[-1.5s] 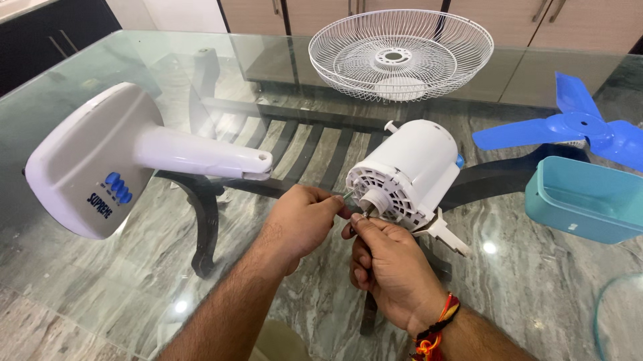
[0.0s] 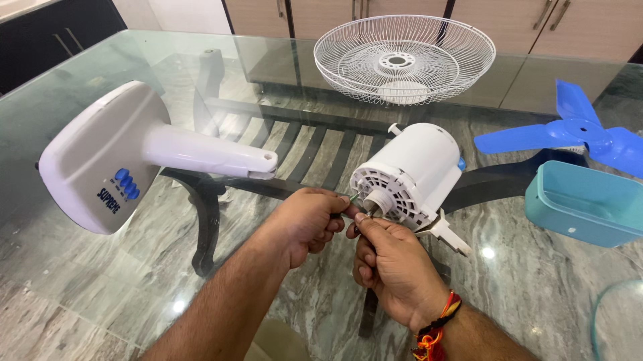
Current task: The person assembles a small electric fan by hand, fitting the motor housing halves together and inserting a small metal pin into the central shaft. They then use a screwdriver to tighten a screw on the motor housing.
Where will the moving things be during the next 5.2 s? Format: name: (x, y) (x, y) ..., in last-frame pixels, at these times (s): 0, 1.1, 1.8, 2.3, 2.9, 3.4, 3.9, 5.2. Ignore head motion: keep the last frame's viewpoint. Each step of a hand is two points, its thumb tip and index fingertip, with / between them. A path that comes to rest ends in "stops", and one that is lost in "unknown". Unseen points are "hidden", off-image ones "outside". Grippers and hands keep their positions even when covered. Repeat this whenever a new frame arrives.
white fan motor housing: (408, 178) (409, 177) (415, 176) (416, 176) (419, 177) (416, 177) (415, 177) (409, 149)
green-handled screwdriver: (342, 207) (344, 201) (348, 202) (345, 200) (350, 201) (341, 206) (349, 204) (317, 172)
left hand: (345, 198)/(356, 212) (350, 195)/(355, 205) (354, 191)/(355, 215) (353, 198)/(352, 204) (358, 197)/(361, 209) (344, 196)/(353, 212) (353, 193)/(358, 208) (359, 195)/(330, 173)
right hand: (363, 215)/(354, 235) (362, 215)/(353, 235) (366, 215)/(357, 234) (366, 213)/(360, 234) (366, 213)/(355, 232) (364, 214)/(353, 233) (364, 214)/(352, 233) (427, 110)/(445, 83)

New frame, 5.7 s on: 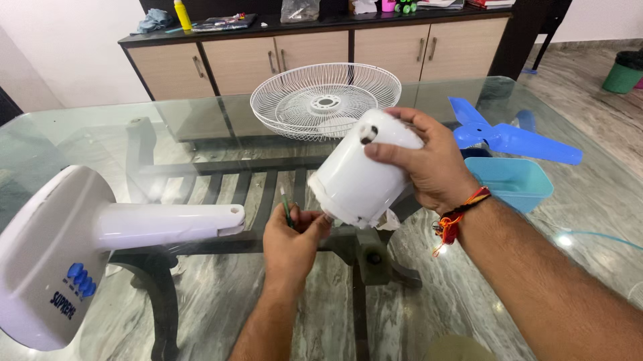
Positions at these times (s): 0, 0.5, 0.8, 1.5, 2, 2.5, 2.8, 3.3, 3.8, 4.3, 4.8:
white fan motor housing: (364, 170) (368, 171) (365, 172) (360, 190) (335, 195) (357, 190) (362, 193) (369, 195) (356, 201) (360, 197) (361, 199)
green-handled screwdriver: (288, 214) (303, 213) (301, 209) (294, 201) (273, 212) (291, 211) (296, 213) (330, 227) (378, 255) stops
left hand: (324, 217)/(301, 220) (357, 223)/(318, 207) (356, 223)/(318, 203) (310, 196)/(305, 197) (311, 198)/(289, 207) (338, 220)/(309, 216) (333, 220)/(309, 223) (313, 209)/(343, 215) (335, 243)/(347, 183) (353, 233)/(352, 186) (347, 226)/(349, 187)
right hand: (374, 151)/(382, 116) (410, 134)/(387, 136) (409, 141)/(391, 139) (385, 138)/(357, 151) (350, 145)/(336, 166) (352, 231)/(365, 233) (381, 247)/(396, 249) (358, 261)/(353, 239) (382, 272)/(379, 258) (377, 275)/(378, 267) (376, 274)/(375, 265)

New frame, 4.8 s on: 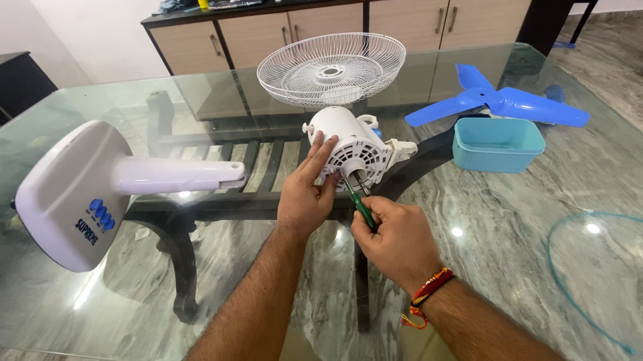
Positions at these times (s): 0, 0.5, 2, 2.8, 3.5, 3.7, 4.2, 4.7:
green-handled screwdriver: (360, 205) (358, 204) (353, 196) (356, 193) (349, 193) (353, 195) (345, 188) (344, 190)
right hand: (356, 217)/(358, 210) (355, 218)/(358, 214) (346, 203)/(366, 215) (350, 198)/(368, 216) (343, 193)/(353, 218) (346, 197)/(358, 215) (339, 187)/(333, 210) (352, 182)/(334, 194)

